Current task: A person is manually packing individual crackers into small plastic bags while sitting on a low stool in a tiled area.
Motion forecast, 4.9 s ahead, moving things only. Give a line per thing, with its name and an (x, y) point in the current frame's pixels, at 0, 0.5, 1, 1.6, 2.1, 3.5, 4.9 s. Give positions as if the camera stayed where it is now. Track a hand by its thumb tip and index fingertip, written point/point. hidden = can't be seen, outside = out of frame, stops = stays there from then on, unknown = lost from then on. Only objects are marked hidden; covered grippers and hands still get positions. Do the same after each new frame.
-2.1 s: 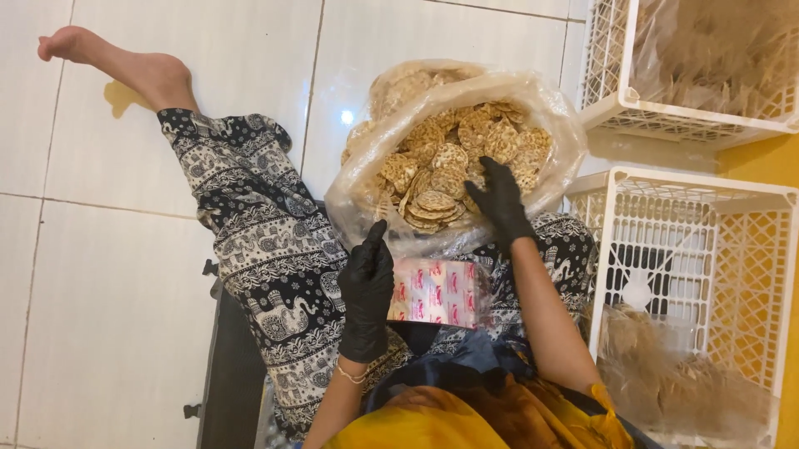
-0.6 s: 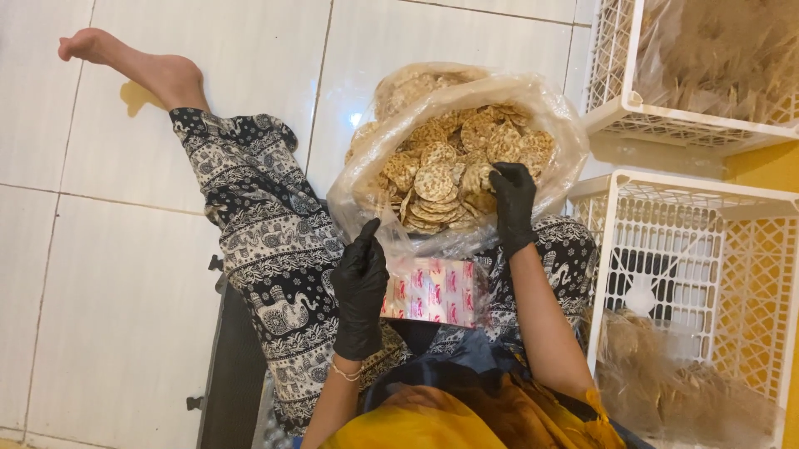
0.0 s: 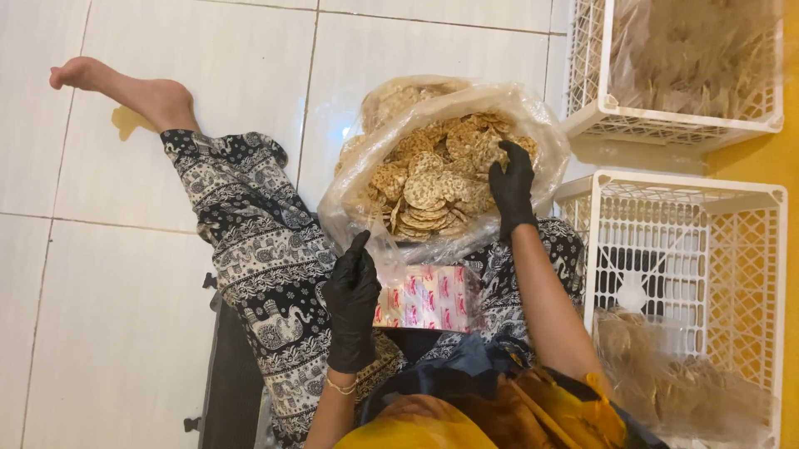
small clear plastic bag: (386, 256) (392, 251) (392, 251) (393, 251) (388, 251) (386, 247) (416, 233)
small stack of round crackers: hidden (493, 164) (506, 153) (467, 139) (478, 166) (464, 171) (421, 236)
left hand: (370, 256)/(362, 238) (367, 257)/(365, 237) (376, 256)/(372, 243) (379, 261)/(374, 243) (382, 258)/(375, 242) (380, 261)/(373, 243) (393, 242)/(386, 220)
right hand: (494, 162)/(501, 139) (477, 166)/(482, 160) (501, 150)/(516, 130) (456, 144)/(457, 125) (469, 183)/(471, 165) (463, 170)/(469, 147) (437, 244)/(446, 237)

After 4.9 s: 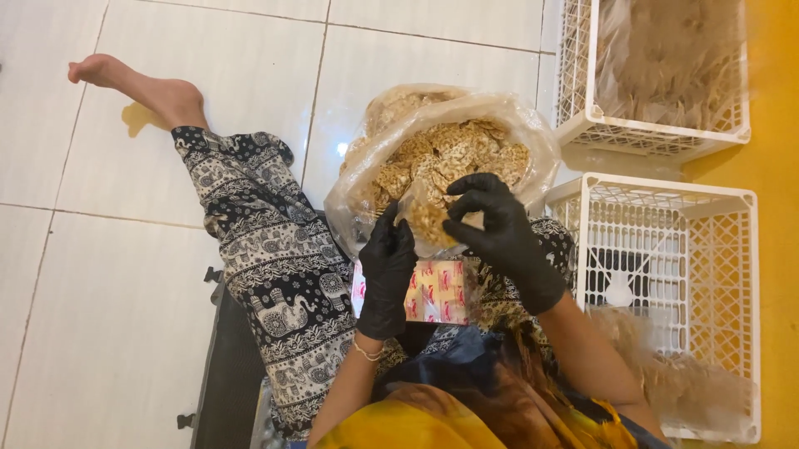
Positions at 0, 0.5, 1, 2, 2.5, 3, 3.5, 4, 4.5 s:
small clear plastic bag: (422, 218) (407, 226) (407, 222) (415, 213) (411, 217) (412, 221) (422, 226) (440, 223) (437, 225)
small stack of round crackers: (427, 222) (407, 226) (407, 222) (417, 216) (414, 220) (410, 225) (406, 230) (427, 225) (427, 226)
left hand: (400, 229)/(393, 208) (391, 236)/(386, 208) (395, 233)/(389, 209) (395, 219)/(387, 190) (413, 225)/(403, 202) (407, 217)/(399, 192) (371, 227)/(385, 212) (404, 232)/(404, 221) (402, 228)/(405, 218)
right hand: (443, 227)/(451, 220) (461, 192)/(450, 181) (489, 153)/(486, 137) (438, 217)/(447, 214) (418, 205)/(427, 205) (407, 204)/(410, 197) (443, 203)/(438, 189) (455, 208)/(458, 195) (467, 211)/(452, 195)

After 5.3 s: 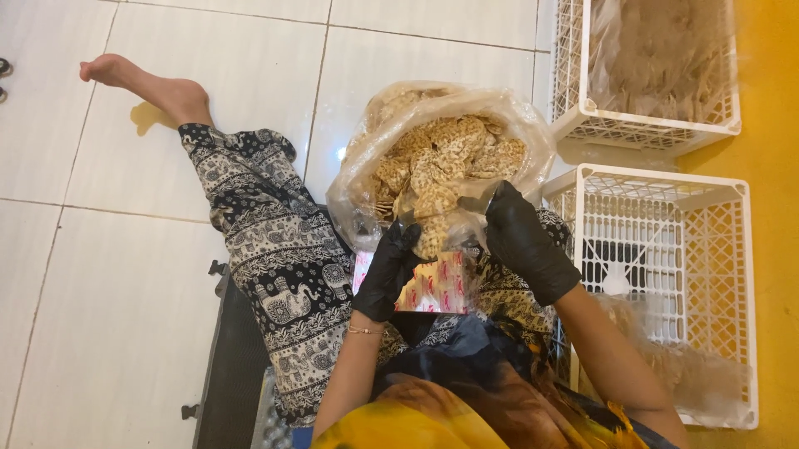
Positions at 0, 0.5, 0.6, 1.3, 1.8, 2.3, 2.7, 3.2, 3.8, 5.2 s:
small clear plastic bag: (443, 218) (440, 225) (440, 223) (376, 191) (378, 195) (389, 192) (392, 196) (395, 193) (387, 193) (379, 195)
small stack of round crackers: (432, 220) (426, 225) (423, 223) (356, 208) (361, 212) (367, 207) (368, 209) (369, 208) (364, 208) (363, 209)
round golden cracker: hidden hidden hidden hidden hidden (466, 185) (459, 186) (482, 173) (457, 178) hidden
left hand: (415, 225)/(416, 207) (411, 236)/(414, 223) (408, 229)/(407, 227) (335, 180)/(361, 198) (339, 195)/(359, 198) (347, 188)/(366, 199) (345, 185)/(366, 198) (347, 193)/(365, 193) stops
right hand: (462, 229)/(477, 210) (466, 216)/(454, 204) (466, 216)/(448, 209) (483, 178)/(477, 165) (475, 204)/(482, 190) (478, 179)/(480, 176) (463, 196)/(471, 189) (485, 171)/(491, 163) (452, 188)/(442, 167) (452, 178)/(452, 169)

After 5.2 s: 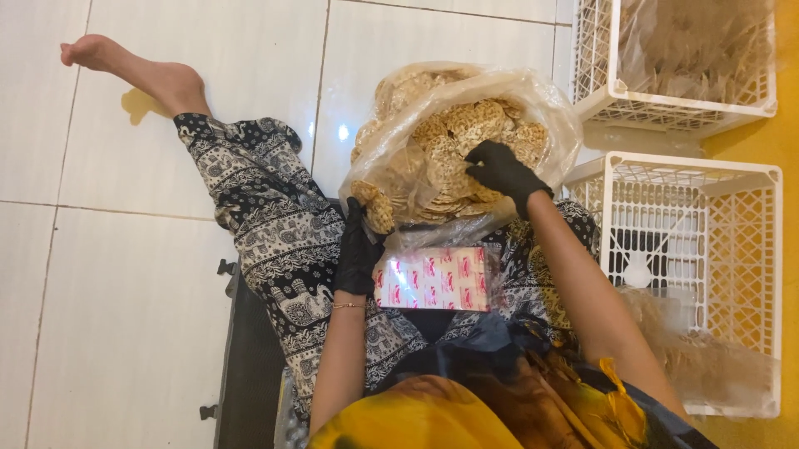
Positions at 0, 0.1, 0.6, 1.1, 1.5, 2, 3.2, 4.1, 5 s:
small clear plastic bag: (392, 192) (391, 190) (392, 192) (401, 191) (411, 196) (416, 199) (419, 209) (416, 215) (408, 215)
small stack of round crackers: (375, 207) (375, 207) (374, 207) (377, 207) (385, 209) (388, 210) (393, 213) (394, 216) (388, 217)
round golden cracker: hidden hidden hidden hidden (481, 176) (471, 174) (422, 201) (408, 212) (392, 215)
left hand: (352, 191)/(370, 192) (351, 191)/(370, 192) (351, 191)/(371, 190) (351, 198)/(370, 196) (365, 204)/(372, 195) (383, 206)/(381, 191) (397, 228)/(382, 199) (373, 204)/(382, 198) (368, 197)/(383, 194)
right hand: (466, 170)/(466, 160) (456, 172)/(454, 161) (452, 175)/(452, 157) (458, 175)/(457, 165) (479, 183)/(485, 170) (475, 184)/(481, 170) (429, 199)/(427, 197) (431, 210)/(430, 200) (448, 213)/(433, 207)

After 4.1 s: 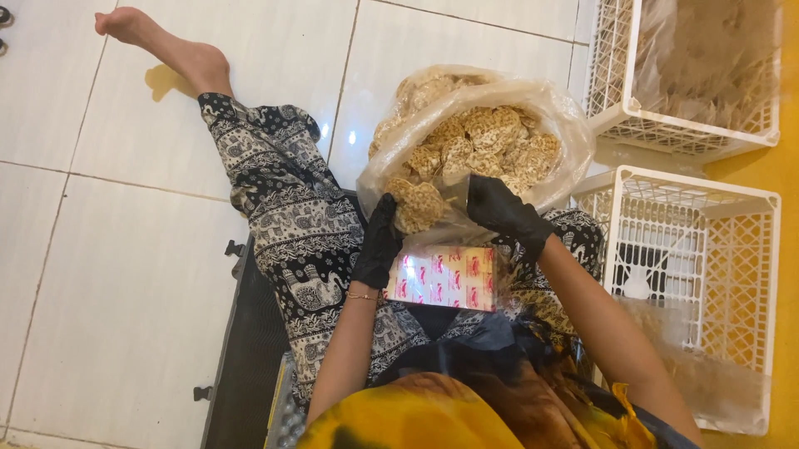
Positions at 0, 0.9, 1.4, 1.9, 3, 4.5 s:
small clear plastic bag: (432, 207) (423, 207) (431, 194) (427, 195) (430, 190) (433, 197)
round golden cracker: hidden hidden hidden (483, 164) (497, 143) (451, 188)
left hand: (390, 193)/(399, 189) (389, 184)/(402, 183) (390, 178)/(402, 179) (387, 184)/(401, 187) (394, 183)/(403, 183) (402, 228)/(389, 187)
right hand: (450, 202)/(448, 193) (462, 209)/(447, 202) (486, 163)/(466, 146) (481, 175)/(494, 151) (511, 144)/(514, 138) (477, 202)/(473, 175)

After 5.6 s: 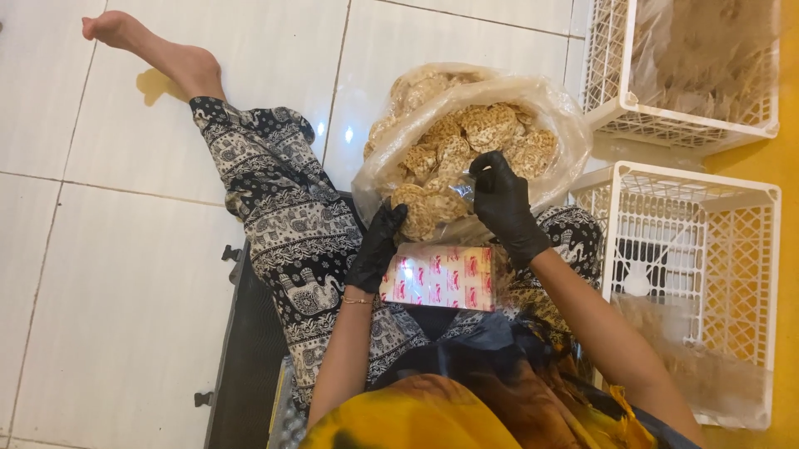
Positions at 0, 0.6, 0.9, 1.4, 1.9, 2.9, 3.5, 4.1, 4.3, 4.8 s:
small clear plastic bag: (433, 207) (431, 209) (429, 199) (431, 205) (430, 203) (421, 187) (423, 186) (431, 196) stops
small stack of round crackers: (413, 212) (415, 212) (411, 207) (415, 211) (415, 208) (402, 198) stops
round golden cracker: hidden hidden hidden hidden hidden (490, 180) (508, 188) (443, 202) (433, 205) (437, 206)
left hand: (406, 203)/(400, 190) (413, 201)/(405, 188) (409, 186)/(401, 181) (405, 199)/(401, 189) (413, 199)/(412, 194) (394, 191)/(399, 185) (400, 200)/(394, 184) stops
right hand: (478, 190)/(472, 174) (461, 200)/(457, 176) (466, 181)/(470, 164) (439, 205)/(445, 193) (445, 195)/(454, 190) (499, 186)/(502, 166) (508, 161)/(512, 157) (463, 196)/(462, 192) (456, 203)/(454, 200) (455, 200)/(459, 200)

